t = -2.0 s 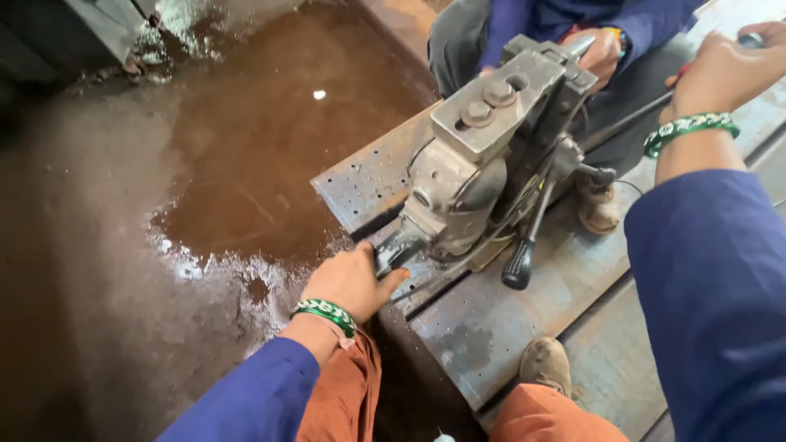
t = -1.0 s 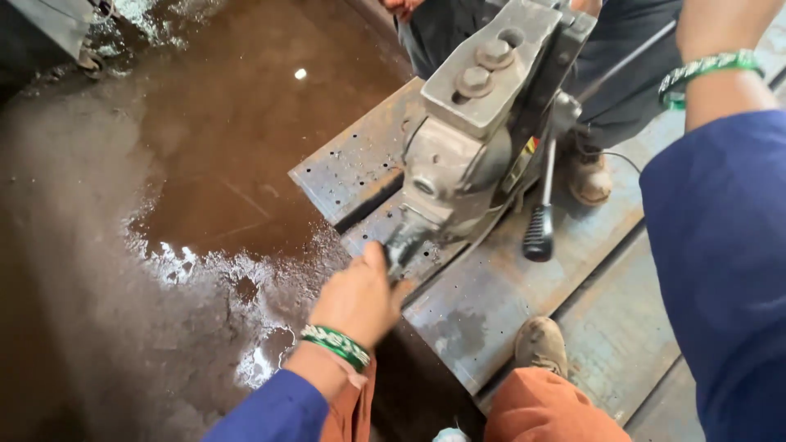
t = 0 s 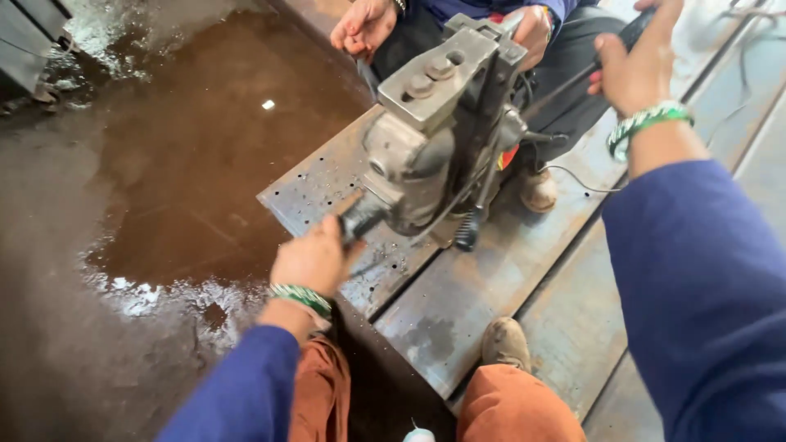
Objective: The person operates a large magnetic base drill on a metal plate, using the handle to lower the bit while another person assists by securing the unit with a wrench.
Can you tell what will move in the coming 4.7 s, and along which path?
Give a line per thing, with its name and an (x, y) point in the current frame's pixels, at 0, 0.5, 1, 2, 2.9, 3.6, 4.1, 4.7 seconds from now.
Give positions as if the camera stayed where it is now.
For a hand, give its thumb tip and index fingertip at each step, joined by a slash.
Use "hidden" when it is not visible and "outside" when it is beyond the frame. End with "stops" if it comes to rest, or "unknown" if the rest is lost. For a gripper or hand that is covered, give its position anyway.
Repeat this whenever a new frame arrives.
left hand: (365, 243)/(332, 229) (379, 236)/(345, 224) (373, 236)/(339, 220) (375, 230)/(344, 218) stops
right hand: (609, 44)/(647, 10) (643, 27)/(680, 11) (620, 19)/(627, 45) (614, 23)/(617, 42) unknown

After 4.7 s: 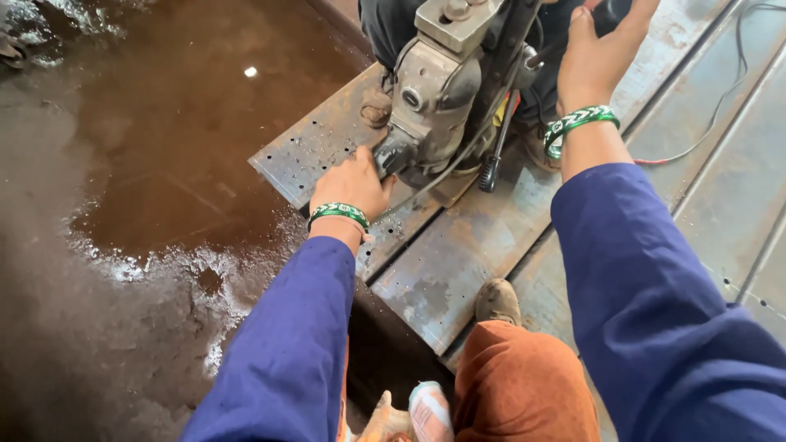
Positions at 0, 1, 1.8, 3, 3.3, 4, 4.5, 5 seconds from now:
right hand: (579, 9)/outside (572, 21)/outside (566, 24)/outside (557, 33)/(593, 3) (555, 31)/(589, 5) (557, 36)/(603, 5) (566, 8)/(585, 12) (550, 15)/(573, 23)

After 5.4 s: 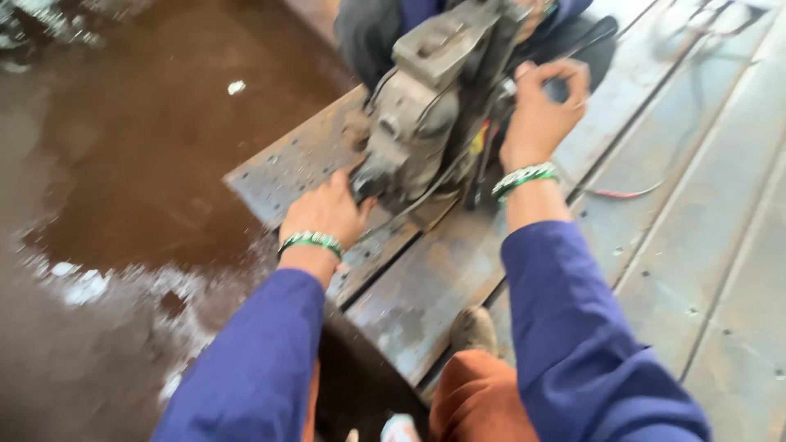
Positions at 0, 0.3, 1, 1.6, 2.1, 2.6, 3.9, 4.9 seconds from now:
grey magnetic base drill: (440, 117) (444, 113) (444, 111) (442, 114) (440, 111) (460, 116) (464, 125) (490, 142)
left hand: (374, 200)/(343, 184) (371, 206)/(337, 194) (373, 207)/(339, 193) (373, 205)/(341, 193) (371, 205)/(339, 189) (368, 210)/(334, 183) (360, 210)/(321, 191) (388, 243)/(355, 227)
right hand: (527, 66)/(540, 78) (519, 74)/(536, 85) (519, 80)/(537, 87) (512, 84)/(526, 101) (527, 70)/(539, 83) (622, 39)/(618, 46) (669, 58)/(667, 64) (688, 61)/(682, 69)

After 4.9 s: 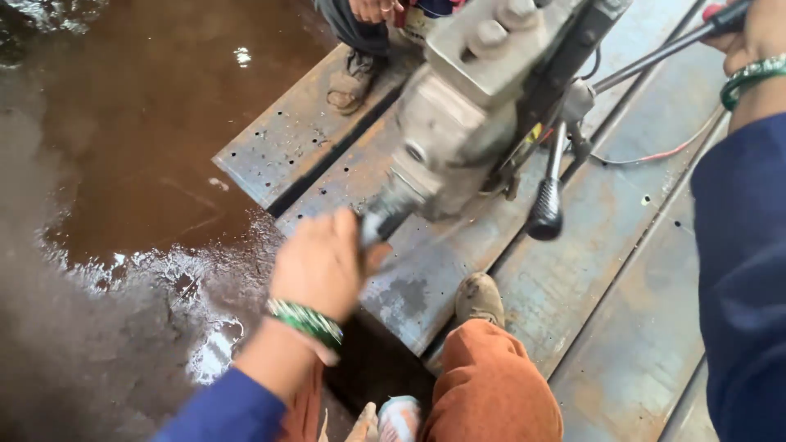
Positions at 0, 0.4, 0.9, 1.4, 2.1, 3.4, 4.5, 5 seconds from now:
grey magnetic base drill: (497, 110) (474, 118) (476, 118) (457, 123) (458, 127) (447, 141) (444, 142) (441, 145)
left hand: (381, 248)/(342, 232) (368, 240)/(330, 212) (376, 246)/(340, 224) (352, 236)/(318, 211) (352, 237)/(319, 208) (346, 240)/(317, 215) (362, 227)/(327, 230) (363, 228)/(329, 227)
right hand: outside outside outside outside outside (624, 26)/(656, 21) (612, 56)/(641, 50) (610, 52)/(637, 56)

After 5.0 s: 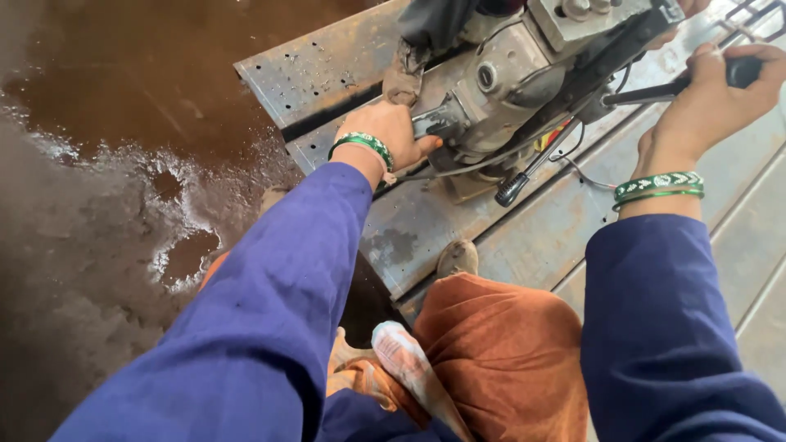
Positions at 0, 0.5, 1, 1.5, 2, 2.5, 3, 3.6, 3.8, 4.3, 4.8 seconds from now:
right hand: (706, 51)/(731, 59) (701, 56)/(726, 57) (681, 65)/(708, 70) (670, 70)/(703, 74) (663, 76)/(695, 79) (659, 77)/(687, 81) (658, 75)/(687, 82) (653, 70)/(677, 88) (657, 68)/(677, 90) (645, 72)/(668, 91) (642, 76)/(666, 92)

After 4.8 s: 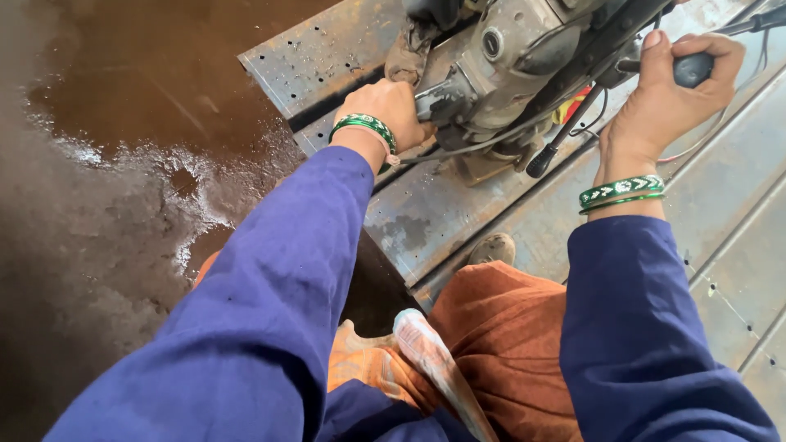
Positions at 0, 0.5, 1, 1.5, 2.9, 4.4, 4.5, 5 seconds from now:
grey magnetic base drill: (544, 59) (544, 56) (542, 59) (542, 59) (544, 62) (547, 62) (553, 61) (548, 34)
left hand: (431, 132)/(403, 117) (432, 130)/(401, 117) (430, 131)/(400, 114) (429, 131)/(402, 119) (430, 134)/(402, 118) (430, 133)/(395, 108) (438, 136)/(397, 114) (427, 105)/(392, 72)
right hand: (656, 38)/(683, 54) (654, 40)/(681, 55) (678, 29)/(701, 37) (683, 23)/(704, 43) (655, 30)/(679, 55) outside outside outside

